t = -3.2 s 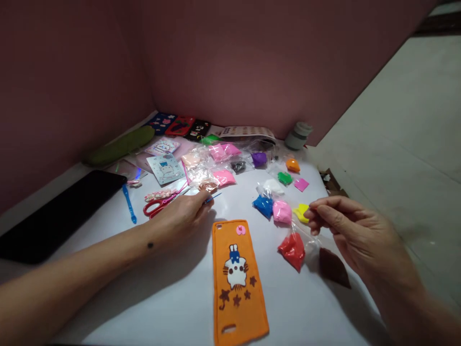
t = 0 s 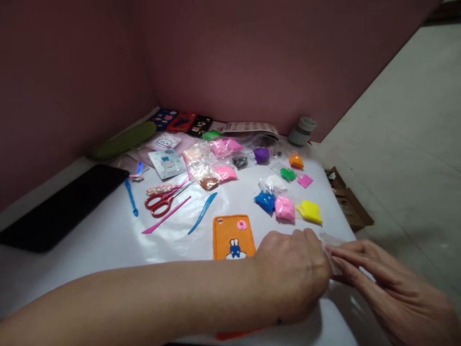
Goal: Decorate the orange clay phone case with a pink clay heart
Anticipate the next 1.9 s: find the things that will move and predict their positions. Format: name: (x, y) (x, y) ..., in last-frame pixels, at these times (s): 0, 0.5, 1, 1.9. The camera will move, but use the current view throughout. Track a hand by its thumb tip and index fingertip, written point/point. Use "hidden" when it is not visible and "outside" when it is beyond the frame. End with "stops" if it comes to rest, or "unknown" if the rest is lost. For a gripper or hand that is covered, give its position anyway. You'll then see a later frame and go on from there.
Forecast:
bag of red clay: (330, 252) (330, 246) (329, 245) (320, 267)
left hand: (307, 277)/(310, 259) (314, 279)/(312, 264) (314, 287)/(315, 267) (324, 242)/(327, 255)

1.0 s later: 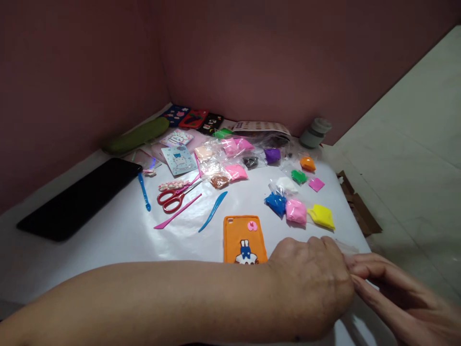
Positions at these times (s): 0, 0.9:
bag of red clay: (347, 254) (341, 276)
left hand: (330, 296)/(331, 275) (345, 250)/(349, 265)

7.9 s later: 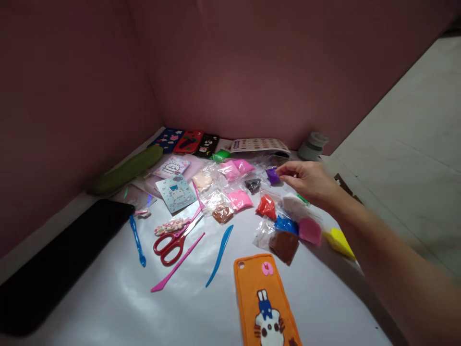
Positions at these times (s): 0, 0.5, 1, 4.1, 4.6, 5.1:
bag of dark gray clay: (253, 185) (252, 181) (331, 209) (291, 191) stops
clear bag with small black clay lump: hidden hidden hidden (320, 181) outside outside
right hand: (279, 176)/(273, 178) (246, 184)/(246, 177) (323, 205)/(318, 200) (322, 177)/(319, 165) unknown

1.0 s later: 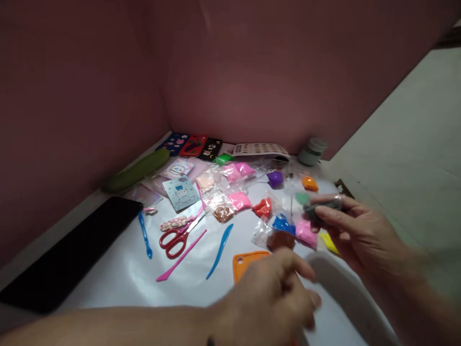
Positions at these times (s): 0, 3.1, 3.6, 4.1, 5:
bag of dark gray clay: (322, 209) (289, 194) stops
clear bag with small black clay lump: hidden (315, 184) outside outside (320, 301)
left hand: (323, 301)/(322, 290) (311, 288)/(303, 273) outside outside (305, 302)/(300, 316)
right hand: (315, 205)/(312, 201) (317, 180)/(315, 169) unknown

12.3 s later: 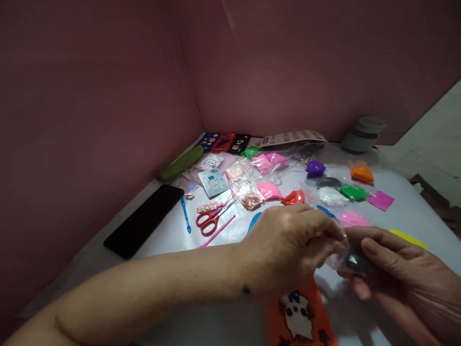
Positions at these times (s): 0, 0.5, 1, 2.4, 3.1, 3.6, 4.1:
left hand: (336, 244)/(345, 248) (337, 248)/(344, 255) (346, 258)/(344, 262) (348, 260)/(352, 257) (349, 262)/(342, 268) (336, 255)/(343, 266) (342, 255)/(352, 257)
right hand: (356, 246)/(343, 234) (356, 246)/(336, 234) (355, 254)/(344, 230) (356, 254)/(334, 226) (356, 262)/(346, 270) (363, 263)/(348, 270) (362, 257)/(351, 265)

